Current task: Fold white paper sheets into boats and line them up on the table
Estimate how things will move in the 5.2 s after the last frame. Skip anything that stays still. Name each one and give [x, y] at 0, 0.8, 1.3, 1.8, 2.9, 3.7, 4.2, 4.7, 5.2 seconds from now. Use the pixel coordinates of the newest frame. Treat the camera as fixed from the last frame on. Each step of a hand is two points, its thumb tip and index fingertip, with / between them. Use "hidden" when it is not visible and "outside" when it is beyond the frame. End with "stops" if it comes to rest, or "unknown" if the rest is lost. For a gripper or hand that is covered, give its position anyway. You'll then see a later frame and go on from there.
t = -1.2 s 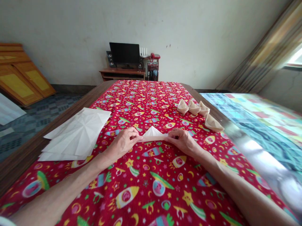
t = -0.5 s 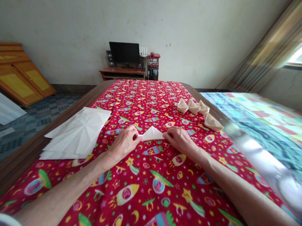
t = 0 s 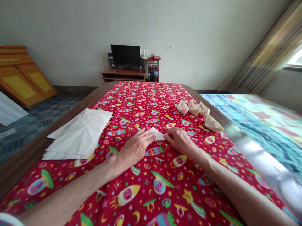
folded white paper: [155, 134] [154, 133] [152, 135] [152, 134] [151, 134] [153, 140] stops
left hand: [149, 143]/[158, 138] [155, 151]/[159, 138] [140, 154]/[144, 141] [146, 140]/[151, 134] [146, 132]/[149, 121] [145, 138]/[154, 134] [146, 139]/[152, 135] [146, 147]/[152, 148] [146, 142]/[146, 143]
right hand: [166, 135]/[170, 139] [161, 149]/[155, 139] [164, 146]/[157, 143] [157, 140]/[158, 141] [158, 132]/[154, 133] [160, 138]/[159, 139] [160, 139]/[161, 141] [159, 140]/[159, 141] [157, 142]/[156, 144]

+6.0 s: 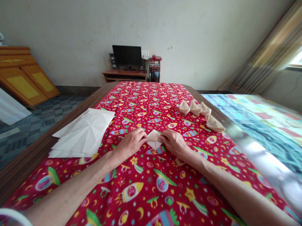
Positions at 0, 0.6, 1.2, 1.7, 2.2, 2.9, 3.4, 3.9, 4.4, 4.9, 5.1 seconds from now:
left hand: [147, 139]/[146, 140] [146, 136]/[144, 139] [152, 136]/[147, 139] [152, 136]/[147, 139] [149, 138]/[148, 138] [149, 143]/[152, 143] [149, 138]/[147, 142] [149, 138]/[145, 141] [148, 137]/[146, 139] [149, 141]/[154, 136] [152, 145]/[157, 138]
right hand: [160, 137]/[162, 141] [160, 136]/[163, 140] [159, 136]/[163, 139] [159, 135]/[162, 138] [160, 138]/[162, 140] [158, 144]/[155, 144] [158, 138]/[159, 142] [156, 138]/[160, 139] stops

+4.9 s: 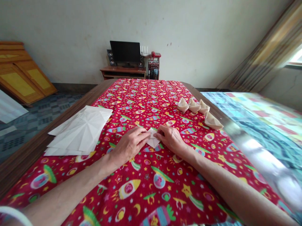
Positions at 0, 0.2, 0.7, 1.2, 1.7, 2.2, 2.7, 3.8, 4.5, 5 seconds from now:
folded white paper: [153, 138] [154, 139] [154, 139] [153, 138] [152, 138] [152, 138] [157, 132] [152, 139] [151, 139] [149, 136]
left hand: [147, 138]/[152, 134] [150, 142]/[155, 136] [147, 147]/[154, 136] [147, 146]/[154, 137] [142, 145]/[146, 139] [148, 133]/[144, 138] [150, 129]/[150, 122] [142, 148]/[153, 148] [145, 147]/[149, 144] [144, 141]/[142, 143]
right hand: [156, 134]/[159, 136] [156, 134]/[159, 135] [158, 132]/[159, 134] [157, 147]/[153, 138] [160, 142]/[160, 143] [155, 141]/[158, 140] [159, 129]/[162, 133] [160, 139]/[157, 140] [158, 145]/[153, 144] [154, 138]/[154, 139]

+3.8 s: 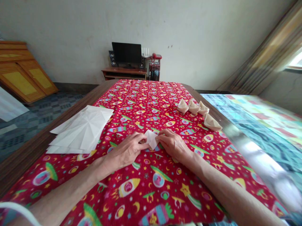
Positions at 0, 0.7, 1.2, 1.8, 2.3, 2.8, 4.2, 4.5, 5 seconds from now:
folded white paper: [151, 139] [151, 139] [149, 136] [149, 135] [151, 135] [150, 135] [147, 135] stops
left hand: [142, 148]/[153, 148] [145, 147]/[149, 144] [144, 141]/[142, 143] [143, 137]/[140, 140] [145, 143]/[154, 139] [140, 145]/[151, 140] [139, 140]/[146, 136] [140, 140]/[146, 138] [139, 139]/[146, 134]
right hand: [160, 139]/[156, 140] [158, 145]/[153, 144] [154, 138]/[154, 139] [154, 135]/[158, 138] [154, 136]/[158, 137] [155, 140]/[153, 141] [152, 139]/[154, 139] stops

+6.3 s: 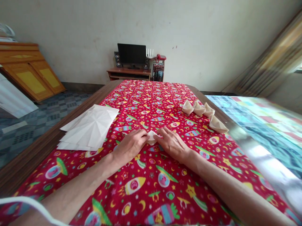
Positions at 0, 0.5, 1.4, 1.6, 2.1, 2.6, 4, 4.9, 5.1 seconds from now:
left hand: [148, 140]/[150, 141] [147, 136]/[146, 138] [146, 137]/[143, 138] [146, 135]/[143, 136] [145, 131]/[145, 133] [147, 139]/[148, 139] [148, 135]/[145, 136] [154, 133]/[153, 133] [153, 132]/[152, 134]
right hand: [158, 140]/[156, 139] [156, 136]/[158, 139] [157, 137]/[158, 138] [158, 135]/[160, 139] [153, 135]/[156, 139] [157, 139]/[158, 142] [157, 137]/[159, 138] [156, 134]/[157, 136] [156, 134]/[158, 136]

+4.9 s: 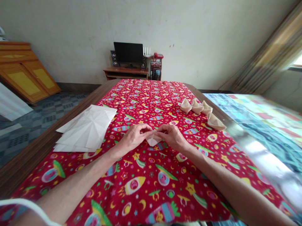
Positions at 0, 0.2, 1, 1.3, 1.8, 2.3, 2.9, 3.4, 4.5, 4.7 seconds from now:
folded white paper: [153, 139] [153, 138] [153, 129] [153, 130] stops
left hand: [153, 132]/[152, 133] [152, 132]/[151, 133] [141, 126]/[141, 127] [140, 128]/[141, 128] [152, 136]/[152, 133] [152, 134]/[151, 134] [151, 134]/[151, 132] [146, 132]/[144, 135] [149, 131]/[155, 121] [149, 134]/[156, 130]
right hand: [155, 133]/[156, 135] [155, 133]/[157, 135] [166, 125]/[166, 127] [166, 127]/[165, 129] [165, 127]/[164, 130] [165, 128]/[164, 130] [159, 131]/[160, 133] [161, 132]/[163, 135] [160, 133]/[153, 129] [158, 136]/[151, 135]

